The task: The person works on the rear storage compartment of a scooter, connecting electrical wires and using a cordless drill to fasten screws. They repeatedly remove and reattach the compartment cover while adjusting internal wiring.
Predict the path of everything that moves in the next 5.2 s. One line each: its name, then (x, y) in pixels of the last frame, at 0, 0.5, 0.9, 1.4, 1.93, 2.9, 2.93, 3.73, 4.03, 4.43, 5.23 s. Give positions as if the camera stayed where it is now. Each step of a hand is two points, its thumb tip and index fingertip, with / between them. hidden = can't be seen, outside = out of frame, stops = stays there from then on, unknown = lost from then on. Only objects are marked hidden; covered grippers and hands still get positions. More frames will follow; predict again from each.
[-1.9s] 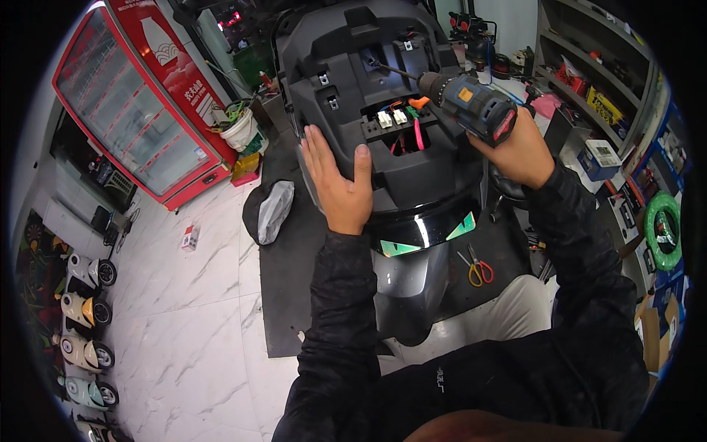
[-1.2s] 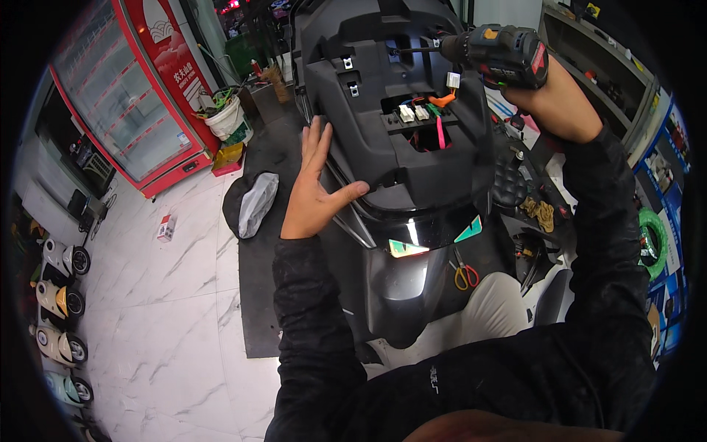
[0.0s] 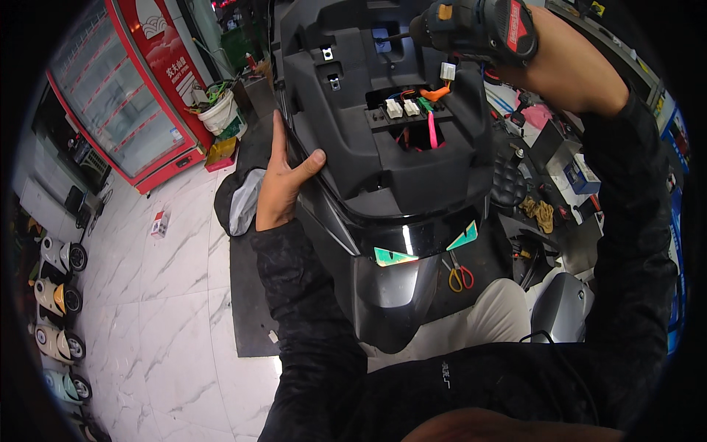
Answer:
cordless drill: (470, 28) (470, 24) (465, 28) (465, 24) (524, 117) (479, 307) (477, 307) (485, 306) stops
left hand: (327, 153)/(282, 113) (325, 153)/(281, 112) (325, 153)/(283, 112) (327, 149)/(285, 114) (382, 134)/(311, 97) (357, 147)/(325, 107) (359, 147)/(327, 107) (387, 162)/(362, 125) (390, 161)/(366, 128) (396, 158)/(371, 127) unknown
right hand: (506, 71)/(493, 40) (501, 69)/(481, 33) (504, 71)/(502, 54) (494, 65)/(476, 30) (560, 150)/(561, 116) (483, 315)/(483, 306) (483, 314)/(484, 307) (515, 176)/(520, 163) (469, 127)/(483, 104) (445, 80)/(458, 65) (441, 92)/(446, 83)

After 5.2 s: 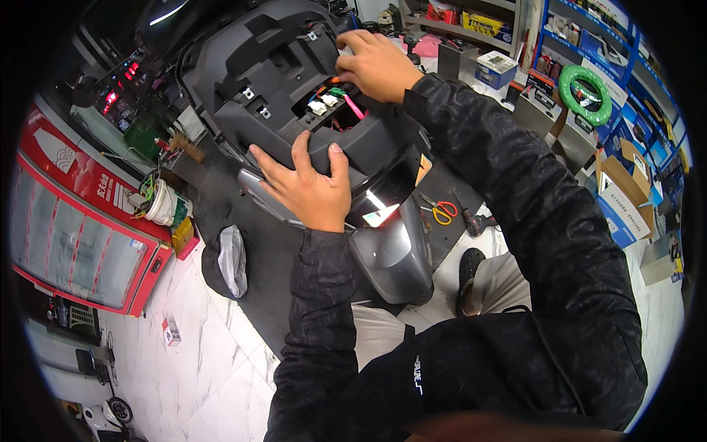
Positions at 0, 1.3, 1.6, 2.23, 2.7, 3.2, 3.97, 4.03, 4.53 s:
right hand: (342, 76)/(342, 67) (420, 227)/(424, 227) (412, 231)/(415, 230) (409, 227)/(408, 225) (406, 225)/(406, 224) (403, 223)/(400, 220) (534, 198)/(532, 197) (537, 228)/(540, 231) (552, 265)/(550, 259)

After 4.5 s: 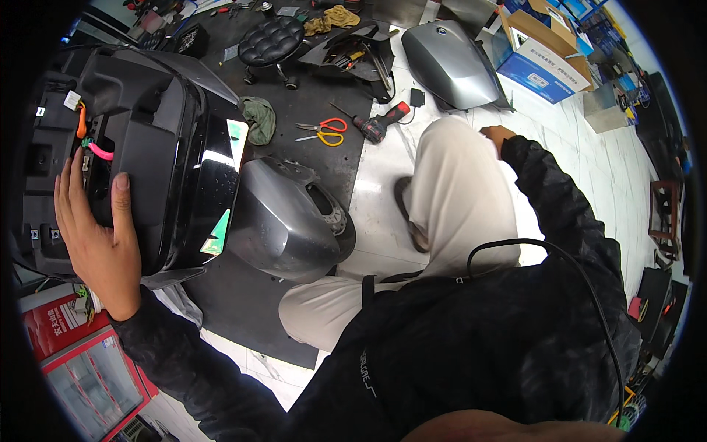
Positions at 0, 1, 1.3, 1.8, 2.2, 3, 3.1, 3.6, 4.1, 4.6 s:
black electronic module with white plugs: (418, 97) (418, 97) (418, 97) (433, 107) outside (58, 262) (38, 247) hidden hidden (34, 132)
left hand: (115, 176)/(79, 153) (89, 238)/(69, 230) (85, 239)/(66, 227) (79, 228)/(65, 208) (162, 198)/(130, 187) (63, 282)/(51, 273) (41, 265)/(31, 259) unknown
right hand: (484, 144)/(479, 137) (412, 135)/(410, 133) (408, 127)/(408, 128) (423, 82)/(422, 80) outside (107, 147)/(98, 127) (96, 165)/(79, 137) (96, 162)/(77, 140) (94, 161)/(87, 145) (78, 184)/(69, 161)

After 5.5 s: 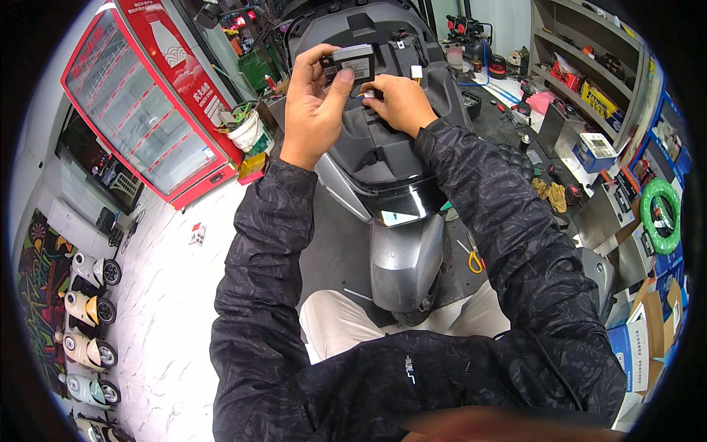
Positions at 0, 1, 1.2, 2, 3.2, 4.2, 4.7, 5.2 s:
black electronic module with white plugs: (353, 64) (330, 71) (347, 100) (346, 59) (383, 73) (399, 62) stops
left hand: (349, 72)/(335, 47) (336, 83)/(314, 68) (357, 97)/(345, 85) (366, 72)/(353, 75) (378, 87)/(373, 78) (393, 77)/(382, 77) (394, 73)/(381, 71) (394, 76)/(383, 66)
right hand: (366, 102)/(363, 90) (375, 96)/(377, 91) (380, 95)/(378, 91) (379, 98)/(376, 96) (415, 120)/(416, 114) (413, 125)/(441, 123) (423, 120)/(447, 114) (408, 121)/(425, 112)

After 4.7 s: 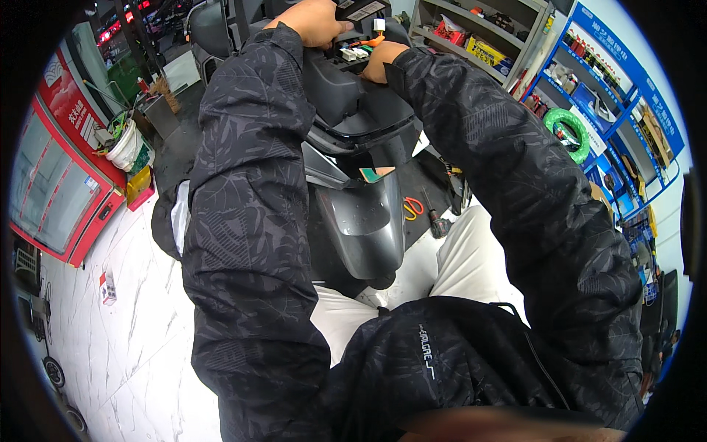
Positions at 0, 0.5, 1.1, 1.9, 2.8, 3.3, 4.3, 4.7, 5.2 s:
black electronic module with white plugs: (362, 10) (362, 8) (343, 14) (308, 21) (312, 31) stops
left hand: (345, 26)/(324, 25) (350, 27)/(330, 19) (337, 29)/(322, 12) (288, 53)/(261, 16) (340, 75)/(338, 54) (363, 83)/(353, 67) (360, 109)/(341, 102) (365, 108)/(356, 96) (374, 106)/(364, 97)
right hand: (359, 77)/(381, 69) (361, 74)/(373, 65) (359, 55)/(360, 49) (339, 77)/(344, 68) (345, 76)/(343, 72) (366, 83)/(355, 80) (362, 111)/(360, 118) (368, 106)/(366, 115) (374, 97)/(374, 106)

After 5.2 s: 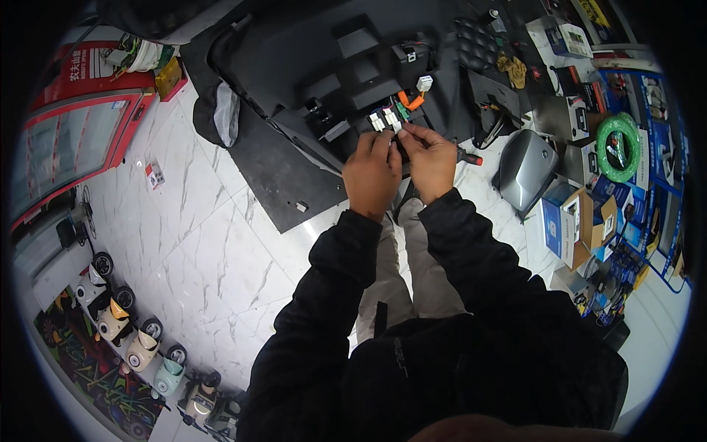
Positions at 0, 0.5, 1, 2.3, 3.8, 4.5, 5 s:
left hand: (395, 147)/(389, 135) (397, 141)/(391, 134) (394, 141)/(390, 136) (391, 150)/(378, 140) (381, 149)/(380, 140) (376, 142)/(373, 134) (378, 144)/(375, 137)
right hand: (401, 132)/(402, 127) (405, 137)/(406, 125) (407, 139)/(406, 130) (409, 137)/(407, 128) (391, 144)/(392, 137) (394, 139)/(396, 132) (395, 139)/(399, 133)

